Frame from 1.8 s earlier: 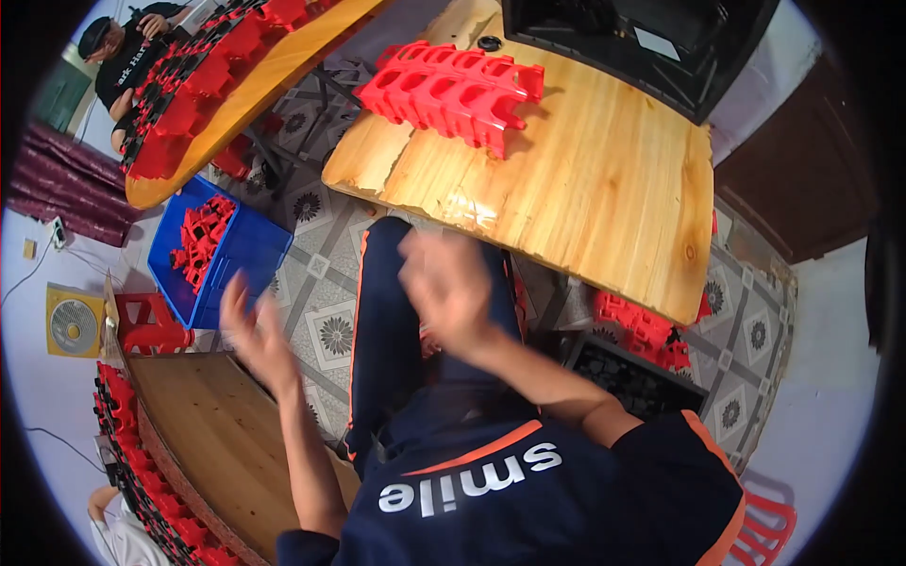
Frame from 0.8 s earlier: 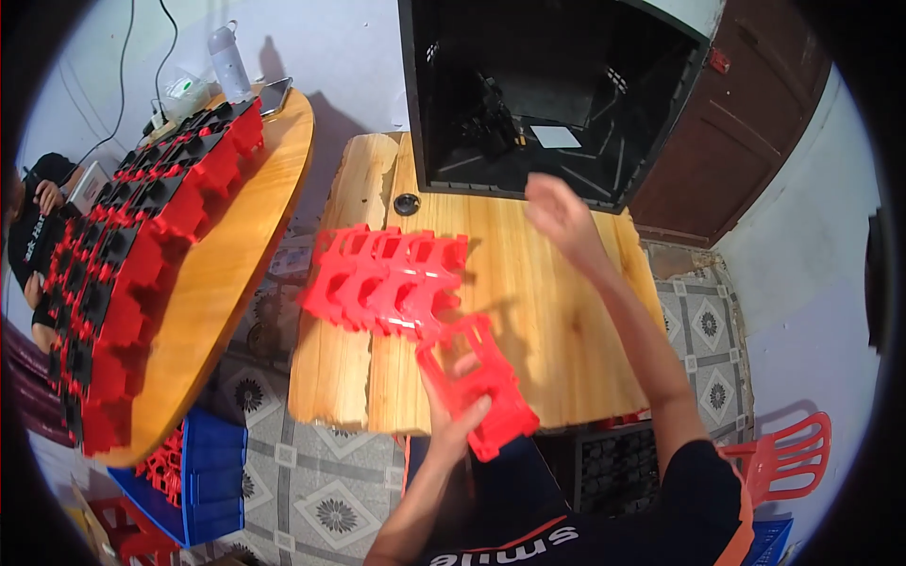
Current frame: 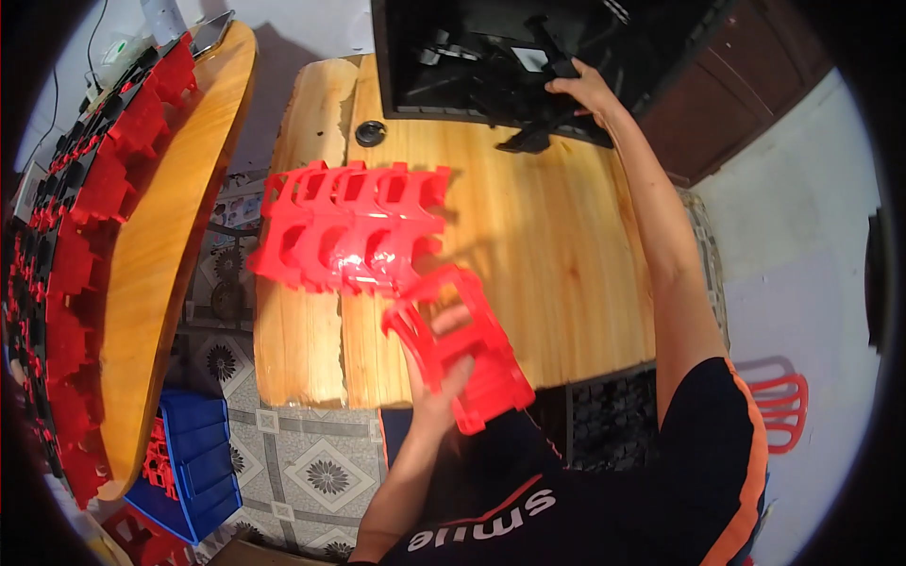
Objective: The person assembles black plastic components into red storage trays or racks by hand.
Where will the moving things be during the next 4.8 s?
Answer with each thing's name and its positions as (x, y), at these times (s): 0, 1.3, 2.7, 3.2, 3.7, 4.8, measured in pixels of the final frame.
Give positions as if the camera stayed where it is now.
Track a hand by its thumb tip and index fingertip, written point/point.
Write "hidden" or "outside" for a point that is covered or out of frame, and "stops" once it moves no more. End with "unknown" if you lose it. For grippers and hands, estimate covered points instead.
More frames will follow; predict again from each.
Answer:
red plastic shell: (459, 347) (460, 342) (467, 450) (436, 500) (429, 506) (353, 542)
black plastic base plate: hidden (496, 89) (593, 235) (468, 466) (453, 459) (352, 481)
black plastic base plate: (538, 125) (476, 273) stops
left hand: (466, 363)/(439, 317) (470, 357)/(445, 316) (417, 448)/(397, 394) (421, 471)/(388, 405) (445, 479)/(389, 407) (403, 527)/(289, 489)
right hand: (538, 91)/(555, 62) (495, 94)/(486, 69) (601, 244)/(595, 222) (510, 477)/(481, 486) (487, 483)/(466, 464) (367, 478)/(329, 418)

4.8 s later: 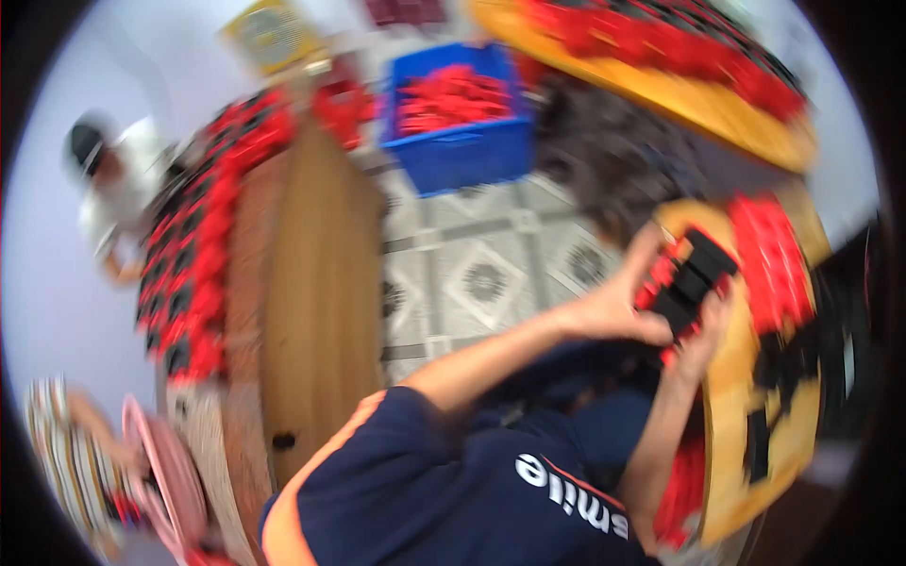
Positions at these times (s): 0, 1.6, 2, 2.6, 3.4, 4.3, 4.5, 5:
red plastic shell: (665, 283) (159, 387) hidden hidden hidden (725, 349) hidden hidden
red plastic shell: (780, 304) (780, 304) (780, 304) (780, 304) (785, 296) (726, 349) (729, 364) (719, 356)
black plastic base plate: (692, 282) (151, 380) hidden hidden hidden hidden hidden hidden
black plastic base plate: (757, 444) (757, 444) (757, 444) (747, 436) (753, 457) (752, 449) (762, 448) (745, 377)
left hand: (666, 329)/(659, 230) (138, 376)/(158, 375) (156, 335)/(135, 337) (750, 439)/(775, 422) (767, 262)/(773, 237) (733, 297)/(741, 312) (734, 319)/(740, 328) (733, 330)/(741, 331)
right hand: (707, 291)/(715, 261) (569, 281)/(561, 274) (577, 308)/(578, 294) (751, 474)/(761, 472) (774, 314)/(781, 312) (741, 441)/(755, 446) (750, 451)/(764, 451) (724, 410)/(749, 397)

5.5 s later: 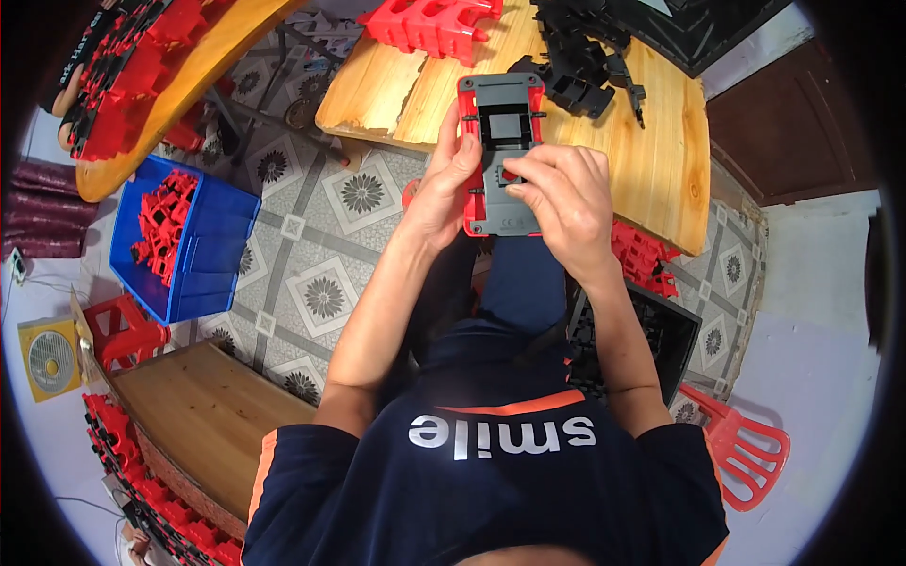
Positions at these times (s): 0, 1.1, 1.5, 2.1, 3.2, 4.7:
red plastic shell: (495, 156) (357, 171) (176, 411) (145, 444) hidden hidden
red plastic shell: (464, 24) (464, 24) (464, 24) (464, 24) (464, 24) (522, 18)
black plastic base plate: (504, 154) (378, 153) (170, 408) (134, 447) hidden hidden
left hand: (469, 130)/(479, 97) (366, 166)/(285, 142) (161, 411)/(151, 417) (134, 465)/(160, 473) outside (445, 5)/outside
right hand: (517, 192)/(514, 165) (450, 186)/(428, 123) (298, 339)/(246, 271) (331, 287)/(321, 276) (361, 299)/(348, 292) (555, 57)/(548, 41)

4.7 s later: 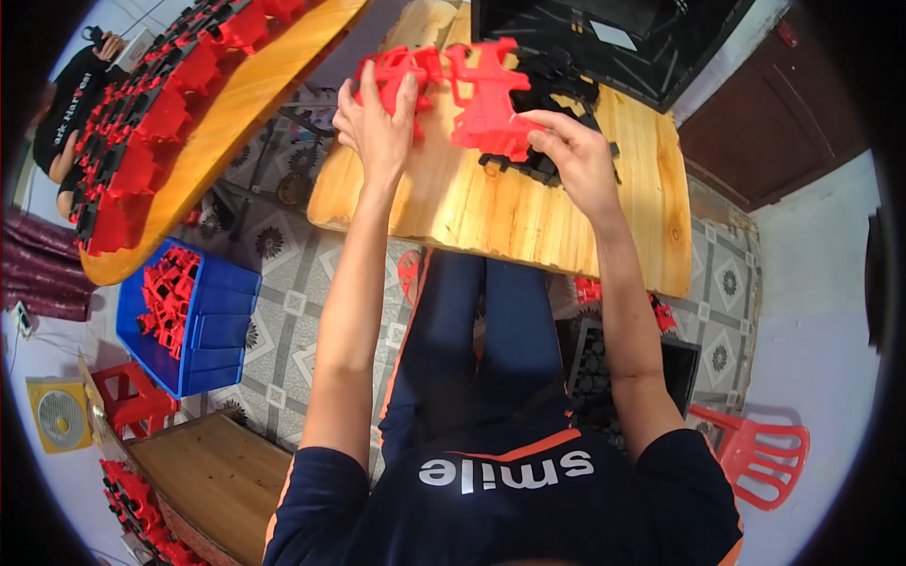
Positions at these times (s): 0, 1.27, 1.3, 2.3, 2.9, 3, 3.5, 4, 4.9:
red plastic shell: (491, 99) (423, 274) (422, 274) (424, 272) (428, 278) (439, 278) (437, 270) (233, 395) outside
black plastic base plate: (527, 164) (460, 259) (460, 258) (446, 258) (444, 266) (448, 268) (470, 259) (260, 360) outside
left hand: (417, 88)/(367, 71) (409, 278)/(420, 221) (408, 279)/(420, 222) (402, 240)/(411, 209) (416, 247)/(401, 208) (430, 255)/(409, 211) (458, 298)/(387, 228) (298, 390)/(213, 409) outside
right hand: (527, 135)/(519, 118) (479, 307)/(459, 289) (478, 307)/(458, 290) (448, 298)/(445, 271) (456, 305)/(451, 278) (470, 266)/(481, 225) (467, 220)/(456, 195) (323, 336)/(295, 274) (336, 361)/(327, 354)

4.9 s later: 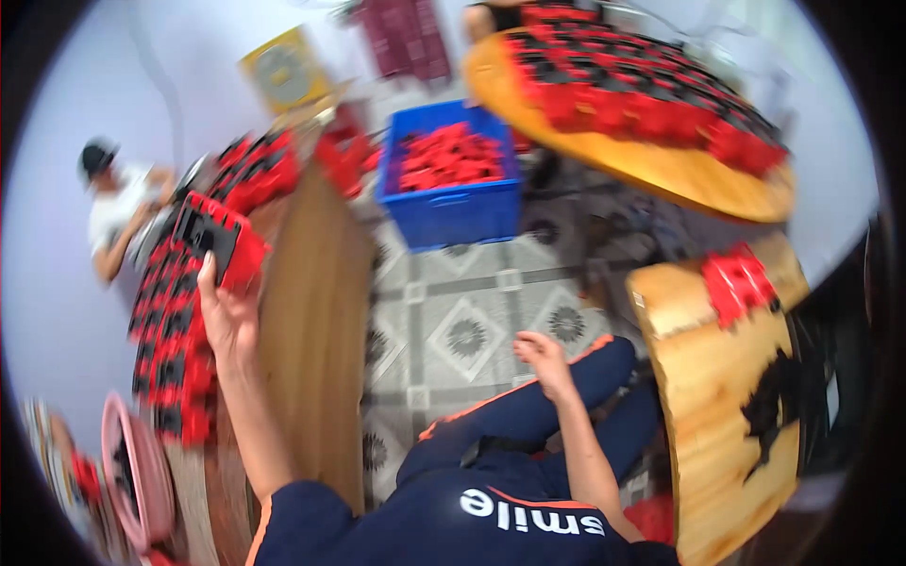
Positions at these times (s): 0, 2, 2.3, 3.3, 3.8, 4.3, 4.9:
red plastic shell: (742, 297) (742, 297) (742, 297) (696, 368) (660, 373) (661, 380) (669, 372)
black plastic base plate: hidden (763, 410) (763, 410) (764, 399) (715, 428) (719, 428) (678, 394)
left hand: (212, 251)/(227, 232) (603, 20)/(605, 9) (738, 271)/(746, 257) (696, 336)/(699, 340) (656, 335)/(665, 345) (654, 344)/(664, 343) (668, 358)/(678, 333)
right hand: (522, 346)/(520, 334) (614, 428)/(619, 419) (737, 384)/(754, 379) (758, 411)/(775, 406) (726, 437)/(725, 431) (734, 415)/(740, 409) (674, 411)/(693, 423)

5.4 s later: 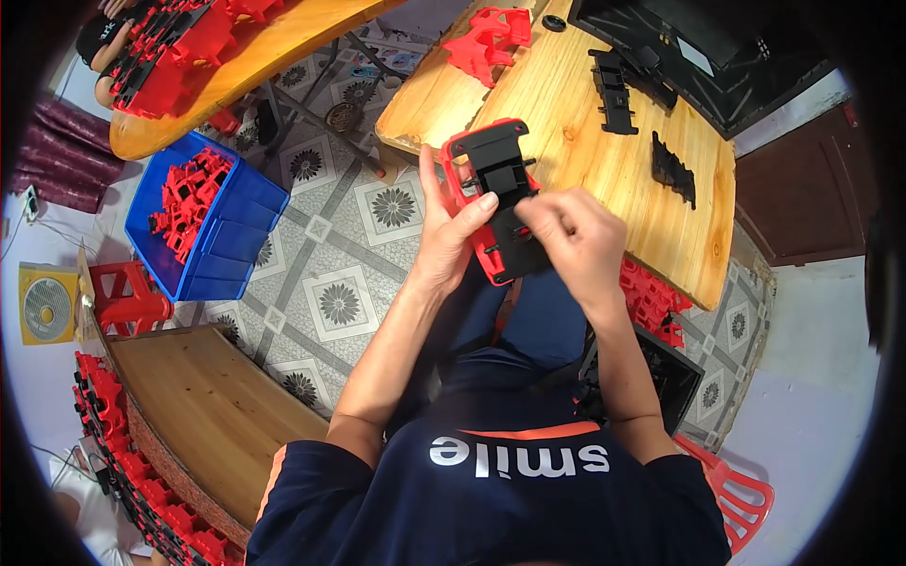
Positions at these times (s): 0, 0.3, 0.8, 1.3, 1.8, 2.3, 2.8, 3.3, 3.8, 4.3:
red plastic shell: (480, 207) (509, 217) (514, 204) (486, 187) (300, 177) (79, 134) (112, 100) hidden hidden hidden
red plastic shell: (488, 44) (488, 44) (488, 44) (488, 44) (488, 44) (488, 44) (488, 44) (488, 44) (482, 70) (491, 122)
black plastic base plate: (507, 200) (513, 214) (511, 214) (485, 181) (330, 162) (75, 129) (109, 90) hidden hidden hidden
black plastic base plate: (613, 92) (613, 92) (613, 92) (613, 92) (613, 92) (613, 92) (613, 92) (613, 92) (613, 92) (579, 96)
left hand: (491, 194)/(440, 144) (499, 170)/(466, 135) (493, 159)/(485, 139) (492, 180)/(448, 133) (372, 232)/(240, 173) (70, 118)/(74, 124) (106, 75)/(136, 73) (114, 141)/(111, 130) (488, 73)/(464, 46) (444, 100)/(481, 99)
right hand: (515, 212)/(538, 197) (516, 154)/(517, 138) (517, 166)/(520, 141) (572, 229)/(551, 114) (377, 235)/(376, 135) (389, 29)/(385, 0) (370, 66)/(354, 18) (358, 77)/(373, 22) (511, 100)/(505, 86) (587, 126)/(588, 103)

